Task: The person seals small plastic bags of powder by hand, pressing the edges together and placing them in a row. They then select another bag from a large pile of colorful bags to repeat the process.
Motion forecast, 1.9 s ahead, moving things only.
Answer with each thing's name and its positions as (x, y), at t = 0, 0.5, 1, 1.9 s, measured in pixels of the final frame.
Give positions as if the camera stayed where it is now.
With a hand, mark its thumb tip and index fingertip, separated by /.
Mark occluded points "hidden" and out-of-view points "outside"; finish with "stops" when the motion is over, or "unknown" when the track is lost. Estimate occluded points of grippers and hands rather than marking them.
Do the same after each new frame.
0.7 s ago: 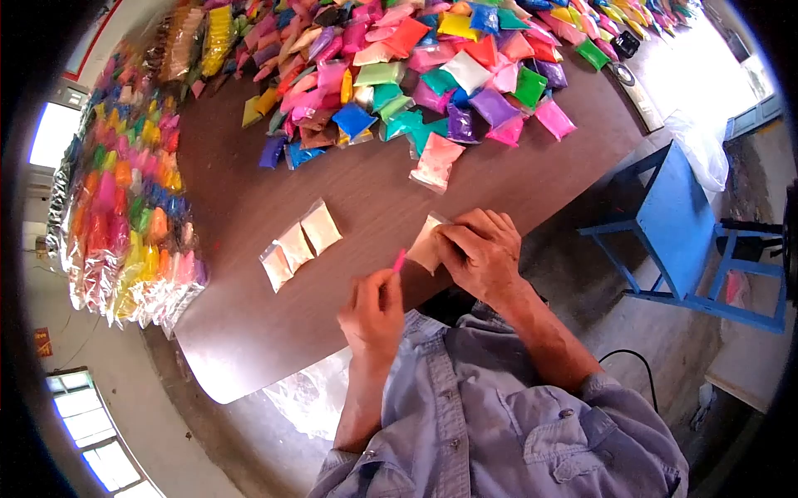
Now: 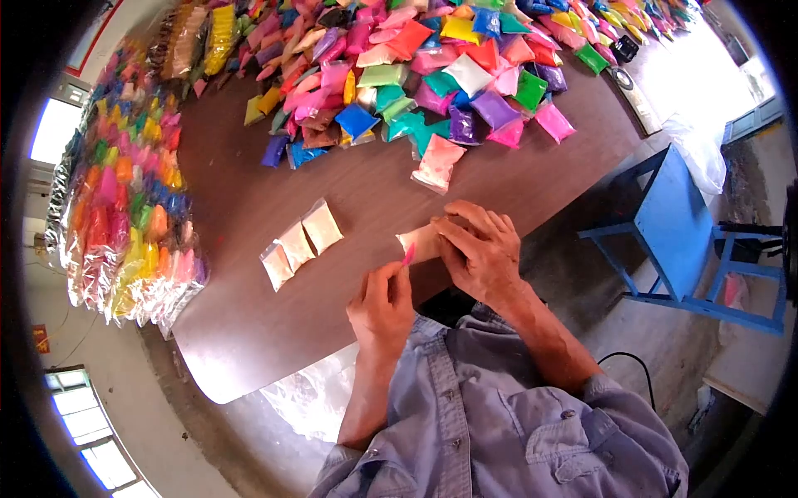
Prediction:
left hand: (402, 268)/(397, 266) (407, 260)/(401, 258) (412, 254)/(409, 252) (402, 265)/(397, 263)
right hand: (445, 240)/(443, 225) (438, 256)/(440, 230) stops

